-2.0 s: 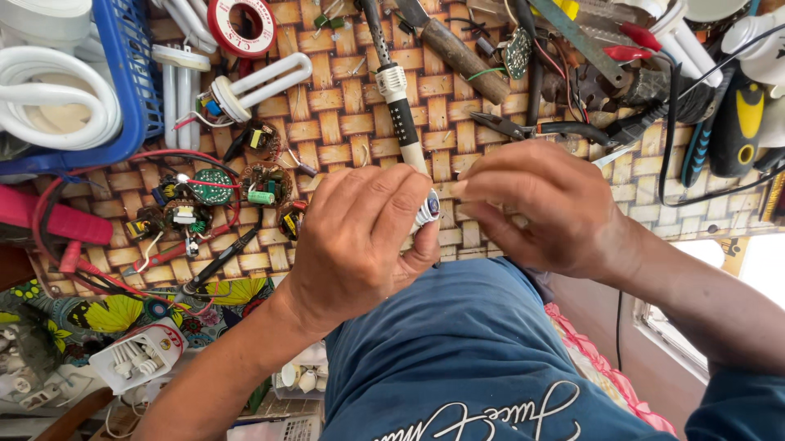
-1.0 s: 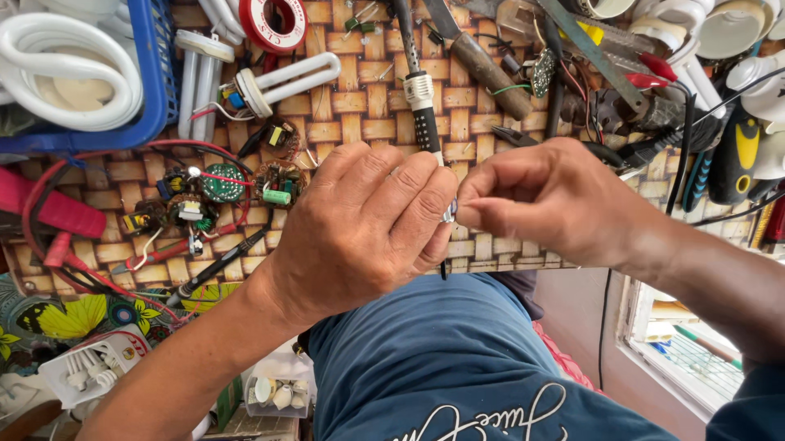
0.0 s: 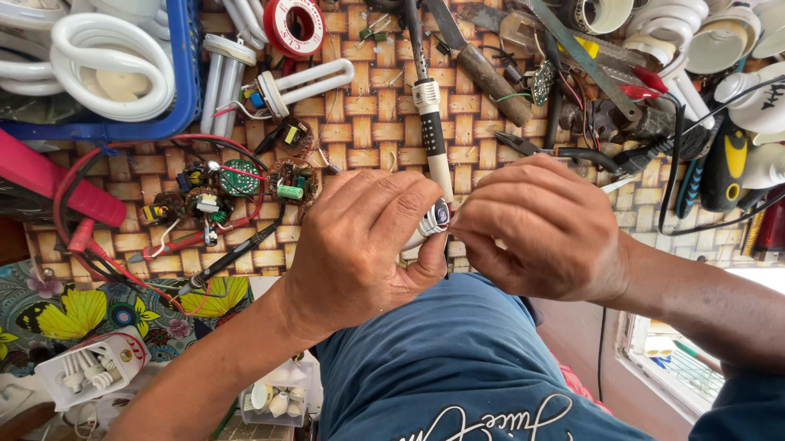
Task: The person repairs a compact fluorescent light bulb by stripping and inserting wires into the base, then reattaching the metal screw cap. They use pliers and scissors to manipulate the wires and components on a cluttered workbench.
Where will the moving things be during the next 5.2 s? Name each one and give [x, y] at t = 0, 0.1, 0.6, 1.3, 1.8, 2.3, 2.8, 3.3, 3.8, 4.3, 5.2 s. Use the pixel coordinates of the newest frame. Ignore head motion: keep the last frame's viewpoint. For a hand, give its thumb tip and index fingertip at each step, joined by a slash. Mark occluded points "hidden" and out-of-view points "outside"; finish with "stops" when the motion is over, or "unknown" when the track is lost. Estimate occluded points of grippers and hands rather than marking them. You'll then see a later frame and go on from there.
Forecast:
white compact fluorescent bulb: [426, 224] [429, 223] [406, 239] [425, 237] [406, 250] [409, 257] [412, 239] [410, 262] [421, 259] [411, 267] [404, 263]
left hand: [438, 228]/[438, 194] [437, 223]/[434, 189] [426, 240]/[429, 212] [425, 237]/[425, 207] [428, 247]/[429, 216] [425, 260]/[435, 232] [431, 241]/[418, 204] [427, 265]/[439, 233] [436, 262]/[433, 232] [428, 268]/[439, 247] [426, 264]/[436, 242]
right hand: [453, 237]/[457, 227] [453, 216]/[462, 221] [448, 247]/[452, 231] [447, 234]/[455, 241] [468, 250]/[500, 289] [459, 247]/[465, 258] [448, 229]/[447, 237] [475, 262]/[456, 262] [440, 268]/[448, 255] [483, 268]/[451, 260] [462, 296]/[449, 254]

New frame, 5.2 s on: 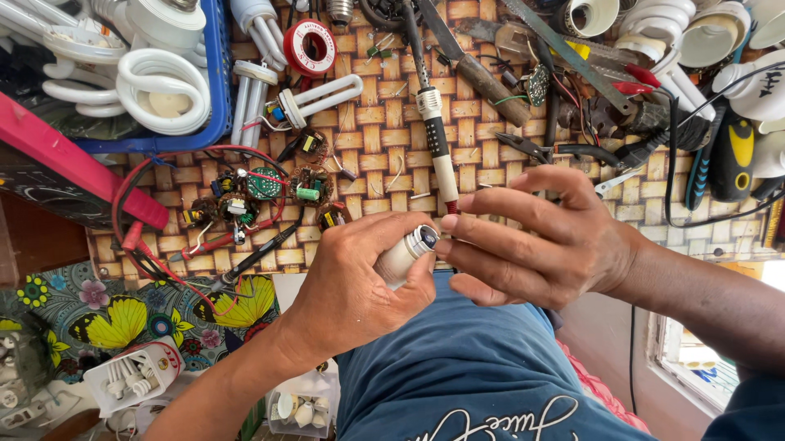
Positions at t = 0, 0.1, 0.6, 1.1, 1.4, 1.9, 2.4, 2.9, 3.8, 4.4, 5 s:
white compact fluorescent bulb: [404, 255] [403, 256] [407, 265] [415, 264] [426, 255] [420, 215] [525, 181] [481, 188] [452, 185] [454, 189] [456, 212]
black-handled scissors: [599, 190] [599, 190] [599, 190] [599, 190] [599, 190] [599, 190] [621, 184] [633, 206] [520, 144] [549, 182] [542, 208]
left hand: [424, 255]/[432, 235] [426, 258]/[437, 236] [427, 272]/[431, 260] [432, 266]/[430, 244] [436, 251]/[429, 228] [440, 213]/[438, 187] [541, 182]/[546, 168] [494, 186]/[506, 170] [464, 184]/[473, 162] [472, 186]/[471, 153] [475, 214]/[478, 178]
right hand: [455, 283]/[442, 243] [461, 288]/[438, 240] [444, 280]/[443, 261] [442, 267]/[451, 256] [452, 241]/[458, 254] [650, 118]/[652, 117] [575, 220]/[592, 224] [610, 237]/[627, 224] [549, 178]/[542, 168] [559, 195]/[584, 165] [543, 264]/[549, 215]

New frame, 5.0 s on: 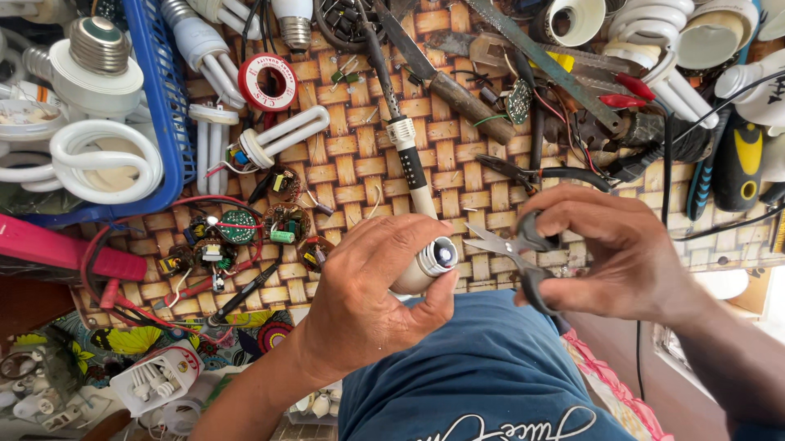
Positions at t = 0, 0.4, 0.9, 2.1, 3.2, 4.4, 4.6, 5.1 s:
white compact fluorescent bulb: [423, 266] [417, 263] [427, 272] [430, 265] [427, 258] [432, 271] [432, 276] [439, 285]
black-handled scissors: [518, 251] [513, 252] [529, 302] [506, 279] [505, 275] [494, 229] [488, 230] [491, 239]
left hand: [444, 266]/[444, 229] [437, 263]/[436, 230] [447, 274]/[443, 244] [432, 266]/[430, 236] [436, 261]/[429, 229] [448, 284]/[459, 232] [454, 287]/[461, 238] [464, 301]/[465, 258]
right hand: [523, 306]/[530, 248] [508, 298]/[521, 263] [559, 325]/[565, 302] [543, 314]/[542, 275] [537, 306]/[543, 271] [472, 269]/[478, 230] [464, 256]/[481, 241] [462, 268]/[478, 250]

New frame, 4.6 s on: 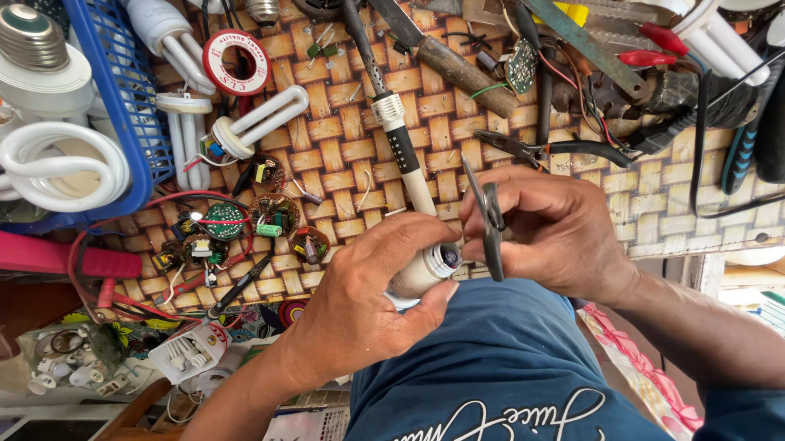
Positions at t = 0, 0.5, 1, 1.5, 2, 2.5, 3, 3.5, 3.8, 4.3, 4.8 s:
white compact fluorescent bulb: [422, 272] [430, 281] [434, 285] [431, 288] [434, 280] [436, 290] [430, 284] [422, 274] [422, 276] stops
black-handled scissors: [487, 217] [489, 224] [482, 204] [475, 199] [507, 218] [482, 202] [564, 206] [526, 237] [523, 237] [517, 241] [511, 245]
left hand: [447, 283]/[451, 230] [457, 297]/[459, 251] [466, 291]/[465, 261] [460, 289]/[474, 264] [460, 279]/[465, 238] [462, 292]/[471, 259] [458, 285]/[469, 252] [453, 276]/[459, 237] [453, 279]/[459, 238] [456, 282]/[459, 240] [456, 276]/[456, 234]
right hand: [458, 247]/[476, 230] [456, 261]/[473, 242] [464, 250]/[475, 250] [466, 245]/[471, 242] [517, 232]/[540, 226] [485, 230]/[485, 233] [526, 226]/[549, 202] [519, 238]/[560, 221] [520, 238]/[552, 216] [521, 240]/[544, 220] [529, 249]/[558, 240]

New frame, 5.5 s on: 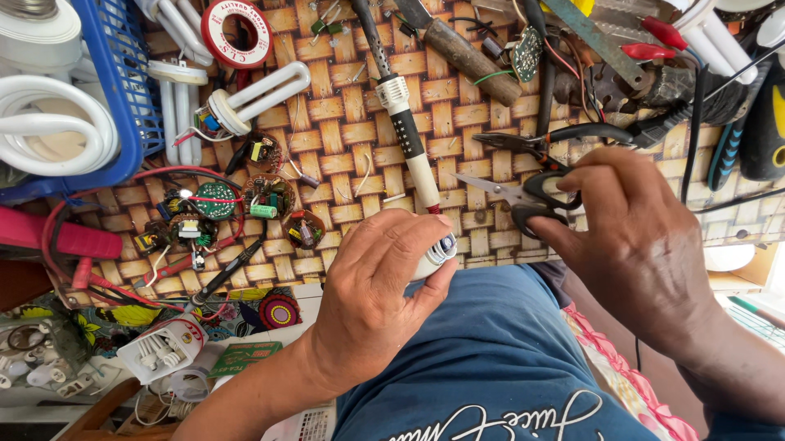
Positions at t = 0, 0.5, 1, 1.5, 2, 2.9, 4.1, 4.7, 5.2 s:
white compact fluorescent bulb: [433, 256] [434, 263] [421, 250] [400, 240] [400, 240] [418, 250] [395, 241] [341, 181] [275, 172]
black-handled scissors: [520, 197] [514, 162] stops
left hand: [452, 253]/[445, 228] [443, 257]/[440, 237] [440, 251]/[437, 233] [437, 256]/[441, 240] [432, 262]/[443, 240] [438, 252]/[431, 219] [406, 227]/[411, 208] [362, 169]/[336, 134] [307, 161]/[263, 123]
right hand: [534, 219]/[562, 188] [470, 264]/[473, 230] [446, 263]/[456, 242] [455, 250]/[452, 237] [453, 255]/[456, 240] [444, 240]/[445, 225] [453, 196]/[468, 191] [439, 90]/[467, 51] [416, 96]/[431, 65]

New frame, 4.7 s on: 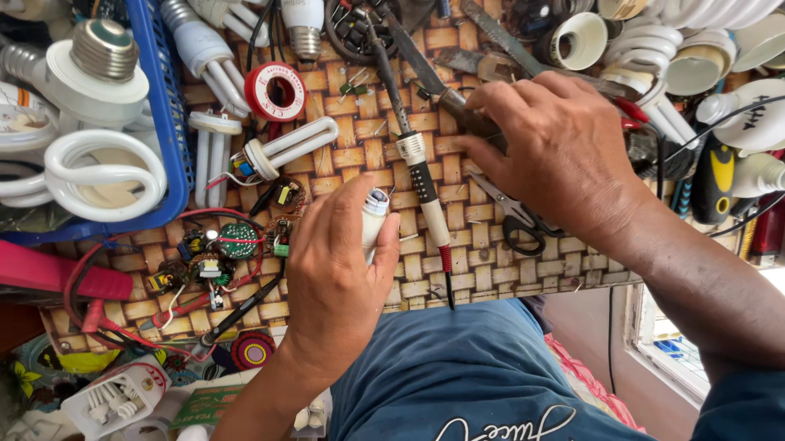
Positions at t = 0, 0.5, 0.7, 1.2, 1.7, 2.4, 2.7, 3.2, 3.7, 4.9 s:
white compact fluorescent bulb: [372, 223] [317, 215] [323, 224] [347, 245] [401, 273] [412, 275] [399, 266] [427, 280] [416, 283] [401, 281]
black-handled scissors: [509, 209] [509, 209] [509, 209] [509, 209] [509, 209] [509, 209] [509, 209] [549, 222] [596, 246] [538, 191]
short white wire piece: [408, 238] [408, 238] [408, 238] [436, 228] [474, 213] [475, 225] stops
left hand: [389, 212]/[371, 182] [344, 205]/[311, 172] [352, 211]/[323, 180] [373, 233]/[349, 205] [426, 261]/[408, 240] [431, 263]/[429, 248] [418, 255]/[410, 223] [434, 238]/[441, 226] [457, 265]/[465, 253] [430, 269]/[427, 248]
right hand: [451, 144]/[477, 113] [433, 149]/[449, 125] [416, 241]/[405, 234] [419, 229]/[417, 219] [490, 208]/[492, 193] [519, 192]/[517, 179] [454, 214]/[458, 207] [522, 230]/[557, 218] [577, 255]/[582, 216] [541, 204]/[564, 173]

